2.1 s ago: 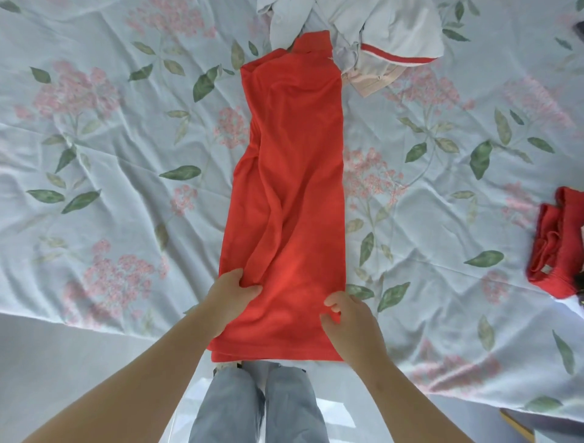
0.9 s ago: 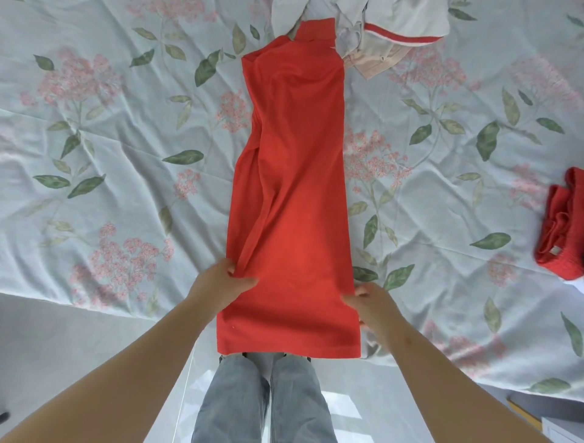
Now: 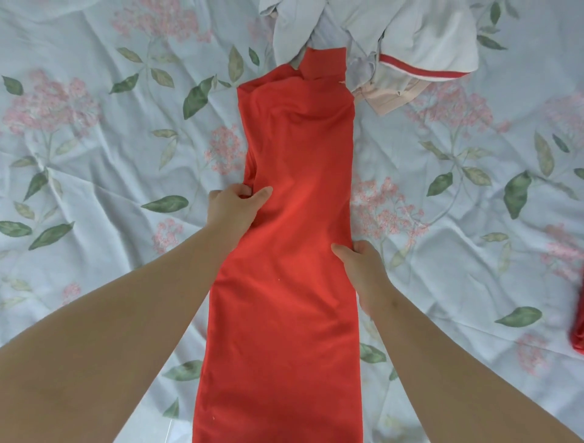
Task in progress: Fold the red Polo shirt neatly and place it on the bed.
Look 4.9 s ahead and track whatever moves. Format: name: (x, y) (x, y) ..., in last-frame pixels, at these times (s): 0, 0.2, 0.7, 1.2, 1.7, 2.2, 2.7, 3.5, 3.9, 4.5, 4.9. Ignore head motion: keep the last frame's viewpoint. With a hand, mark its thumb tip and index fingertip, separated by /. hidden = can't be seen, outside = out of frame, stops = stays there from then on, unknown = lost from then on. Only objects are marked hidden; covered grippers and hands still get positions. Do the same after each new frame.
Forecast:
red polo shirt: (292, 251) (290, 236) (290, 210) (292, 186) (291, 199) (293, 174) (282, 182) (288, 268) (283, 273) (283, 264) (288, 202)
left hand: (270, 184)/(256, 196) (265, 155)/(249, 160) (246, 110)/(245, 111) (255, 114)/(255, 113) (268, 115)/(235, 106) (246, 33)/(248, 30) (236, 127)/(230, 112) (235, 265)/(233, 261) (252, 217)/(240, 223) (249, 178)/(228, 164) (252, 119)/(250, 105)
right hand: (332, 242)/(337, 250) (331, 207)/(336, 215) (344, 109)/(358, 79) (329, 27)/(343, 21) (313, 77)/(332, 90) (354, 0)/(355, 4) (364, 105)/(366, 56) (348, 316)/(355, 305) (334, 260)/(343, 255) (334, 182)/(343, 179) (355, 127)/(364, 117)

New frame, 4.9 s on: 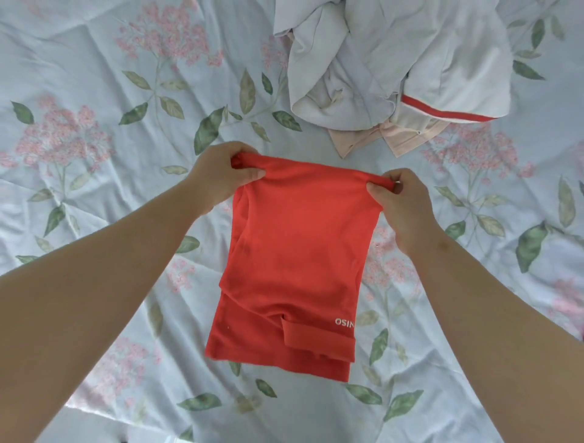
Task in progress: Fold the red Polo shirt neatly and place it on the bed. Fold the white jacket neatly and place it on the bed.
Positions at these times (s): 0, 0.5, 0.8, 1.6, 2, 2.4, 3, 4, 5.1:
red polo shirt: (297, 260) (293, 300) (291, 316) (290, 311) (333, 371) outside outside outside outside
left hand: (263, 172)/(262, 157) (223, 302)/(233, 296) (239, 373)/(256, 342) (266, 295)/(234, 282) (342, 381)/(318, 331) outside outside outside unknown
right hand: (368, 184)/(378, 180) (360, 344)/(366, 344) (336, 372)/(326, 362) (323, 302)/(344, 303) (427, 425)/(431, 410) outside outside outside outside

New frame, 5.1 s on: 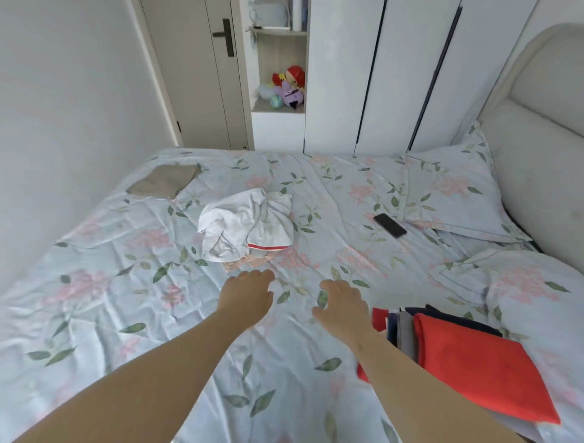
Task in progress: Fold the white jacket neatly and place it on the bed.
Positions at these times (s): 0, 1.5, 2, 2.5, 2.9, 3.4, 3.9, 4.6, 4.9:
white jacket with red stripes: (246, 224) (246, 224) (246, 224) (231, 230) (215, 242) (194, 250) (169, 274) (164, 296) (164, 309)
left hand: (271, 281)/(272, 270) (191, 258)/(194, 252) (218, 276)/(213, 260) (190, 253)/(195, 260) (196, 280)/(197, 276) (185, 282)/(188, 285) (142, 266)/(153, 280) (155, 287)/(169, 286) (149, 269)/(159, 290)
right hand: (316, 305)/(319, 284) (220, 279)/(228, 269) (240, 240)/(247, 224) (218, 289)/(215, 286) (181, 322)/(179, 325) (155, 318)/(160, 306) (189, 289)/(190, 280) (185, 275)/(180, 287) (183, 299)/(177, 294)

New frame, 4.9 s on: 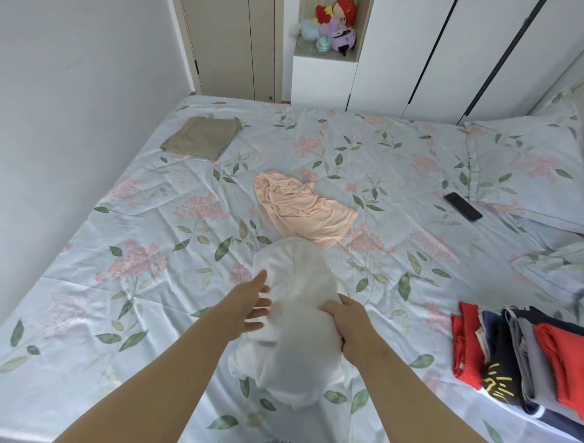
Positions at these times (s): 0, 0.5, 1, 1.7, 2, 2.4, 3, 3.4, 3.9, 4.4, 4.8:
white jacket with red stripes: (294, 320) (299, 324) (298, 332) (287, 356) (280, 348) (272, 346) (276, 343) (290, 249) (270, 201) (278, 119) (318, 159)
left hand: (271, 270)/(276, 292) (293, 248)/(297, 239) (299, 244)/(294, 282) (257, 294)/(269, 296) (235, 284)/(242, 284) (258, 298)/(240, 287) (256, 278)/(263, 283) (274, 116)/(304, 139) (230, 54)/(239, 63) outside (318, 76)/(322, 61)
right hand: (321, 311)/(316, 307) (337, 282)/(335, 290) (339, 250)/(333, 255) (344, 358)/(344, 361) (309, 306)/(313, 290) (279, 368)/(265, 367) (301, 342)/(298, 326) (325, 204)/(323, 204) (340, 156)/(362, 137) outside outside

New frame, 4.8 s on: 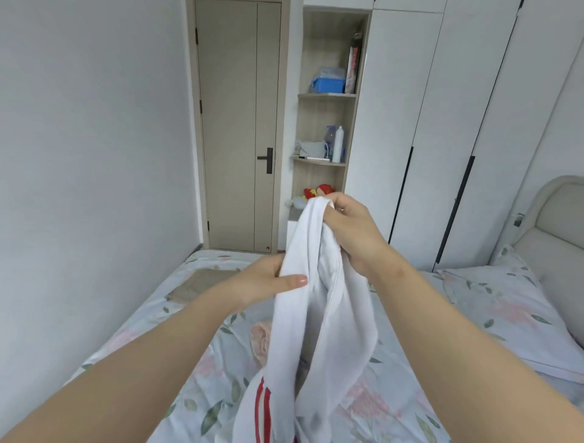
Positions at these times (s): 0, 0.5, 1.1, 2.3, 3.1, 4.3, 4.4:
white jacket with red stripes: (310, 333) (284, 321) (307, 219) (285, 333) (276, 376) (285, 369) (285, 360)
left hand: (307, 278)/(309, 267) (277, 206)/(277, 207) (251, 110)/(240, 123) (281, 205)/(283, 212) (282, 290)/(291, 283) (234, 267)/(240, 267) (233, 238)/(242, 238)
right hand: (314, 205)/(314, 210) (322, 272)/(318, 280) (363, 112)/(352, 113) (337, 273)/(317, 237) (317, 241)/(308, 244) (347, 258)/(337, 252) (357, 236)/(347, 229)

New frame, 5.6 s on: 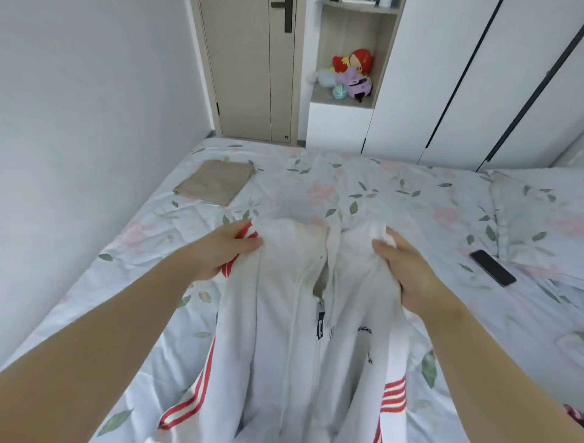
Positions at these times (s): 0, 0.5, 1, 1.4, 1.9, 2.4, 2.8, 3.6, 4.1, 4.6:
white jacket with red stripes: (310, 343) (300, 334) (295, 347) (298, 344) (312, 347) (296, 348) (295, 343) (292, 345) (293, 357) (296, 365)
left hand: (262, 240)/(265, 230) (288, 279)/(284, 256) (320, 367)/(313, 351) (323, 368)/(311, 352) (330, 367)/(322, 353) (236, 348)/(228, 332) (210, 337)/(207, 345) (233, 375)/(218, 371) (223, 423)/(233, 415) (239, 435)/(232, 433)
right hand: (372, 243)/(368, 226) (365, 301)/(367, 278) (359, 393)/(370, 398) (382, 403)/(386, 410) (441, 335)/(473, 327) (300, 365)/(298, 340) (274, 373)/(280, 353) (281, 374)/(283, 356) outside outside

